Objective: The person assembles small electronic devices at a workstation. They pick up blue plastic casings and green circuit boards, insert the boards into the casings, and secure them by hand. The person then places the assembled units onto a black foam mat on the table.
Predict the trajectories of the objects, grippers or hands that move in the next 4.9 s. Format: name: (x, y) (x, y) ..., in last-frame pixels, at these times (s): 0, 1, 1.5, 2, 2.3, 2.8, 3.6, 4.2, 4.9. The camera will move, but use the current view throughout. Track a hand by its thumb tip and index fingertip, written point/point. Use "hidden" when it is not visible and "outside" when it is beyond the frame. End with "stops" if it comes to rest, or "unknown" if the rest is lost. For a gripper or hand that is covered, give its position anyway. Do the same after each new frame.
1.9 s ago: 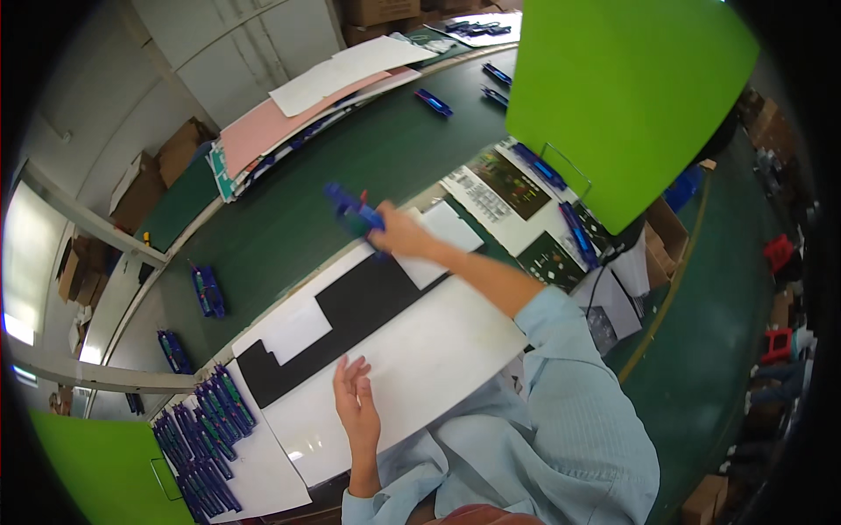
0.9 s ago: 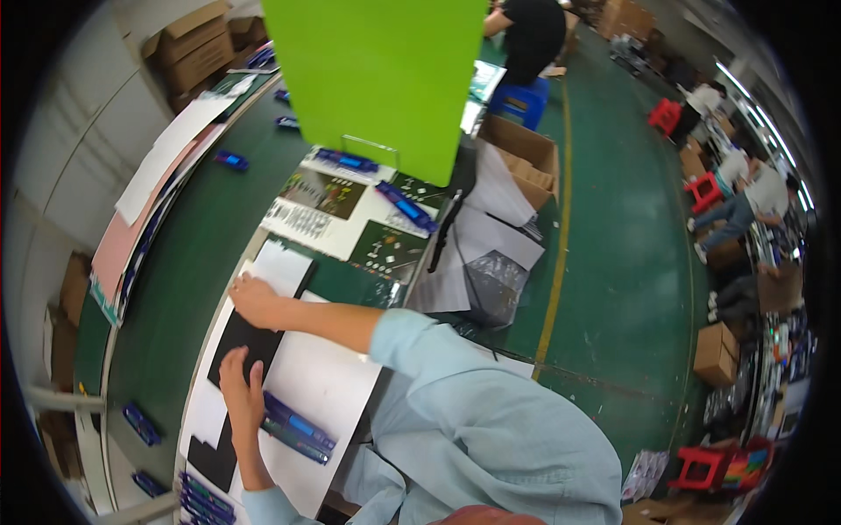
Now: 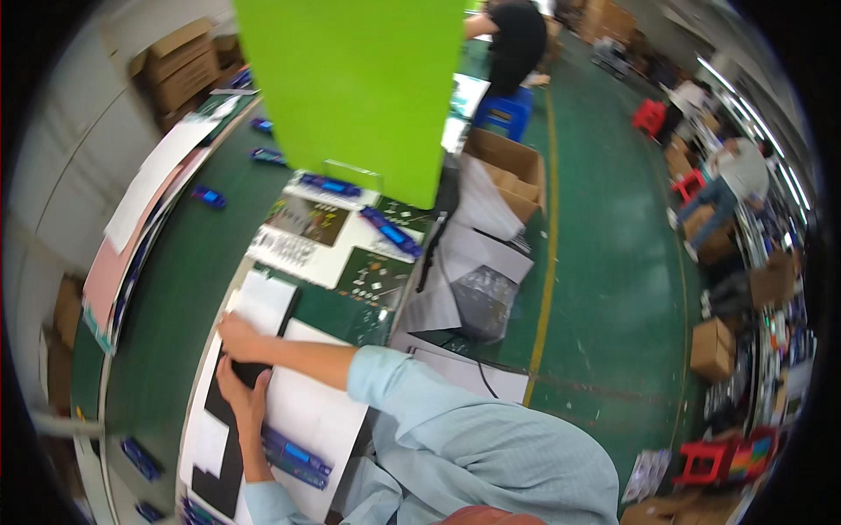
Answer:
blue casing with green circuit board: (294, 469) (276, 459) (288, 453) (288, 452) (285, 451) (276, 474) (278, 468) stops
blue casing with battery: (297, 453) (296, 446) (302, 429) (303, 427) (302, 428) (302, 440) (301, 440) (302, 441) (310, 440)
small black foam pad: hidden (317, 420) (318, 443) (320, 443) (318, 443) hidden hidden hidden hidden
left hand: (266, 372)/(232, 351) (321, 472)/(309, 465) (351, 466)/(334, 456) (351, 465)/(338, 455) (351, 466)/(338, 454) (293, 467)/(276, 460) (313, 471)/(300, 469) (312, 465)/(303, 462) (349, 472)/(324, 467)
right hand: (232, 342)/(231, 332) (308, 413)/(309, 410) (307, 439)/(307, 434) (310, 441)/(305, 435) (307, 437)/(297, 428) (294, 452)/(288, 448) (296, 454)/(291, 452) (298, 458)/(292, 457) (301, 455)/(298, 452)

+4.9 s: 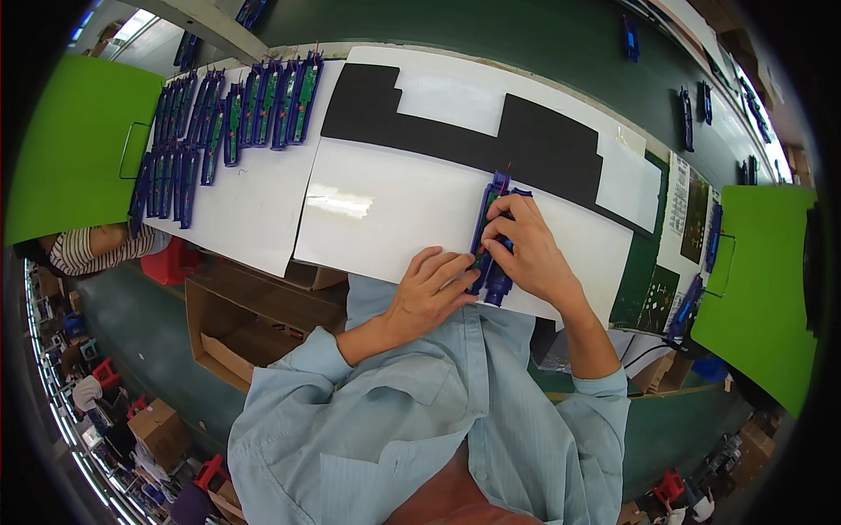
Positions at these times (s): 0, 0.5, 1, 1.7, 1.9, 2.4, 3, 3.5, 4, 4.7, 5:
blue casing with green circuit board: (486, 230) (487, 226) (488, 225) (487, 222) (488, 222) (500, 190) (436, 7) stops
blue casing with battery: (507, 249) (508, 247) (509, 247) (511, 247) (511, 247) (529, 214) (477, 6) stops
blue casing with green circuit board: (686, 121) (686, 121) (686, 121) (686, 121) (686, 121) (686, 121) (686, 121) (588, 162) (496, 205) (457, 253) (457, 253)
blue casing with battery: (631, 39) (631, 39) (631, 39) (631, 39) (631, 39) (631, 39) (586, 2) (635, 44) (489, 150) (485, 244) (485, 244)
small black foam pad: hidden hidden hidden (507, 264) (507, 264) (530, 232) (481, 13) stops
left hand: (471, 301)/(476, 274) (470, 300)/(477, 274) (470, 301)/(477, 274) (470, 300)/(474, 274) (470, 298)/(474, 275) (481, 269)/(486, 252) (504, 158)/(514, 134) (503, 153)/(512, 135) (477, 161)/(466, 129) (568, 192)/(578, 151) (575, 190)/(582, 141)
right hand: (491, 244)/(495, 242) (491, 244)/(492, 239) (490, 247)/(489, 240) (545, 238)/(549, 215) (522, 273)/(536, 241) (531, 250)/(535, 218) (563, 15)/(592, 9) (618, 61)/(640, 67) (485, 192)/(499, 170) (597, 148)/(604, 137) (592, 154)/(595, 146)

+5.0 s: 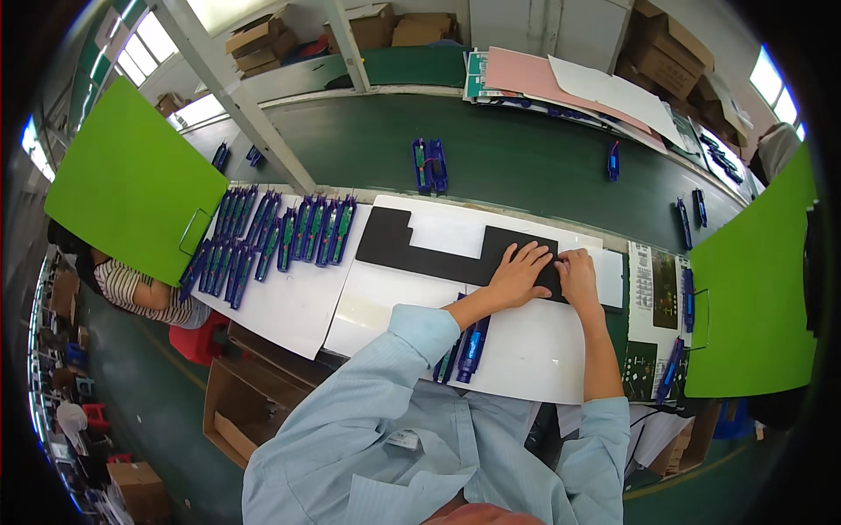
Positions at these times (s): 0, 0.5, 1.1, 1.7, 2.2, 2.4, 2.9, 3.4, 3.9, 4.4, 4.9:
blue casing with green circuit board: (448, 352) (448, 352) (454, 330) (458, 329) (453, 325) (455, 321) (449, 333) stops
blue casing with battery: (473, 346) (473, 346) (480, 336) (483, 335) (482, 329) (477, 329) (477, 341) stops
small black foam pad: (559, 261) (560, 266) (476, 339) (466, 333) hidden hidden hidden hidden hidden hidden hidden
left hand: (546, 296)/(548, 255) (546, 293)/(546, 253) (466, 398)/(475, 379) (466, 394)/(476, 378) (476, 391)/(484, 359) (473, 375)/(479, 345) (461, 321)/(462, 316) (444, 357)/(444, 345) (456, 361)/(455, 347) (454, 359)/(455, 350) (463, 395)/(467, 376)
right hand: (559, 263)/(561, 257) (561, 266)/(566, 260) (491, 345)/(493, 340) (479, 346)/(482, 338) (479, 317)/(490, 315) (471, 317)/(482, 316) (469, 327)/(471, 322) (462, 342)/(464, 337) (463, 346)/(462, 340) stops

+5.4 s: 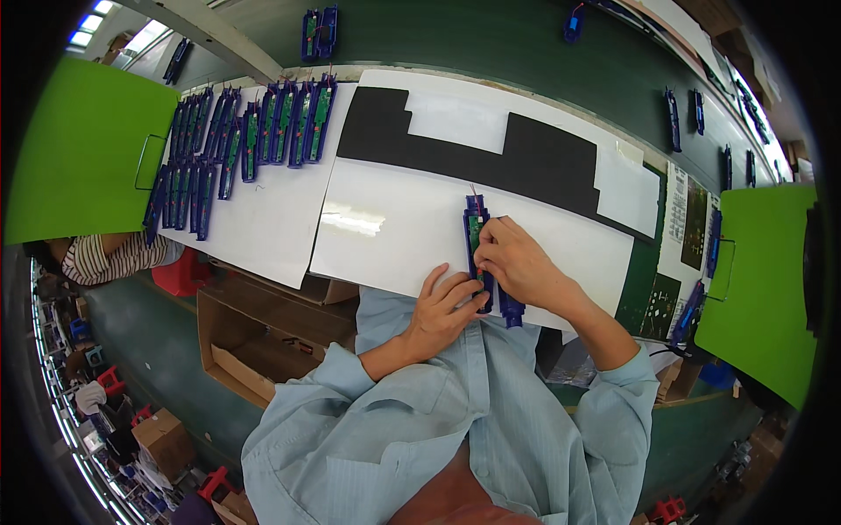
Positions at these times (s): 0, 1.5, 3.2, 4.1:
blue casing with green circuit board: (478, 249) (335, 18) stops
blue casing with battery: (507, 276) (351, 23) stops
blue casing with green circuit board: (671, 119) (671, 119) (463, 222) (465, 203)
blue casing with battery: (573, 24) (552, 9) (486, 245) (487, 251)
left hand: (478, 317)/(486, 296) (492, 115)/(498, 89) (468, 210)/(467, 173) (575, 209)/(586, 172)
right hand: (486, 266)/(485, 266) (523, 39)/(545, 31) (479, 273)/(505, 249) (596, 198)/(601, 192)

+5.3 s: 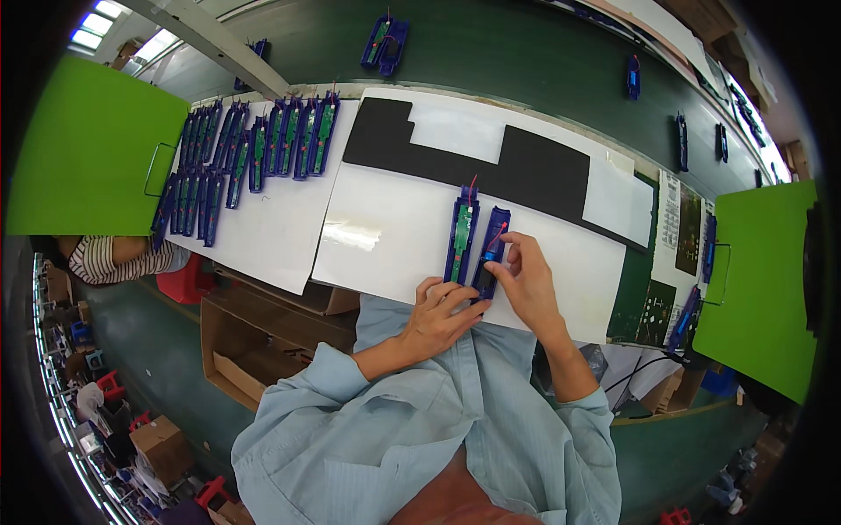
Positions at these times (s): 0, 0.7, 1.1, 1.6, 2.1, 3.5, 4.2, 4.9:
blue casing with battery: (491, 253) (491, 255) (494, 256) (495, 259) (487, 264) (480, 265) (481, 266) (486, 52)
small black foam pad: (486, 276) (485, 269) (487, 273) (490, 279) (485, 281) hidden hidden (488, 59)
left hand: (475, 320)/(486, 306) (485, 321)/(487, 290) (486, 321)/(487, 291) (479, 244)/(487, 230) (477, 248)/(477, 241) (462, 309)/(466, 283) (456, 307)/(464, 286) (453, 306)/(465, 280)
right hand: (493, 261)/(500, 250) (490, 271)/(491, 257) (490, 265)/(494, 254) (486, 242)/(491, 241) (487, 250)/(486, 247) (471, 254)/(473, 250) (469, 256)/(469, 250) (514, 244)/(515, 220)

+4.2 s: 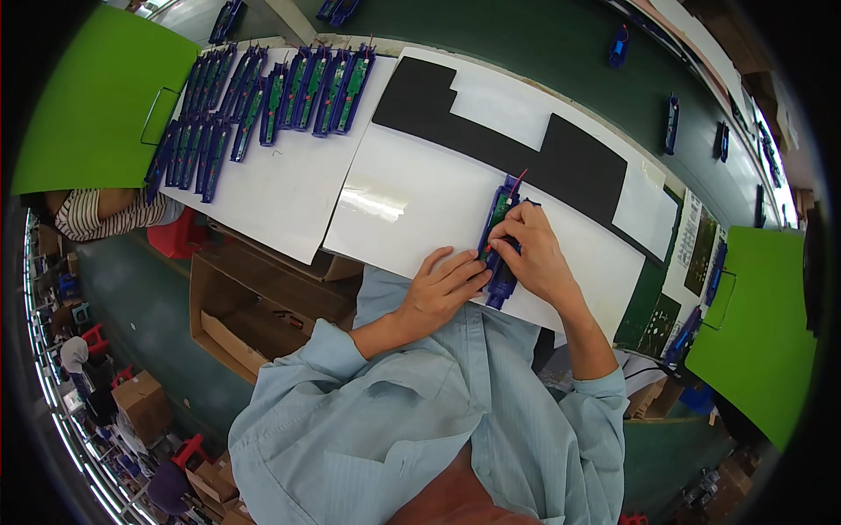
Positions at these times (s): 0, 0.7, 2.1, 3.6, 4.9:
blue casing with green circuit board: (498, 226) (503, 224) (548, 18) stops
blue casing with battery: (513, 257) (574, 34) stops
blue casing with green circuit board: (670, 125) (670, 125) (670, 125) (512, 247) (505, 246)
blue casing with battery: (619, 46) (619, 46) (584, 21) (536, 245) (529, 249)
left hand: (475, 294)/(488, 274) (472, 292)/(491, 268) (536, 197)/(552, 165) (490, 282)/(509, 259) (580, 203)/(600, 177)
right hand: (497, 244)/(499, 237) (545, 238)/(551, 215) (564, 31)/(595, 20) (506, 273)/(542, 249) (621, 184)/(627, 180)

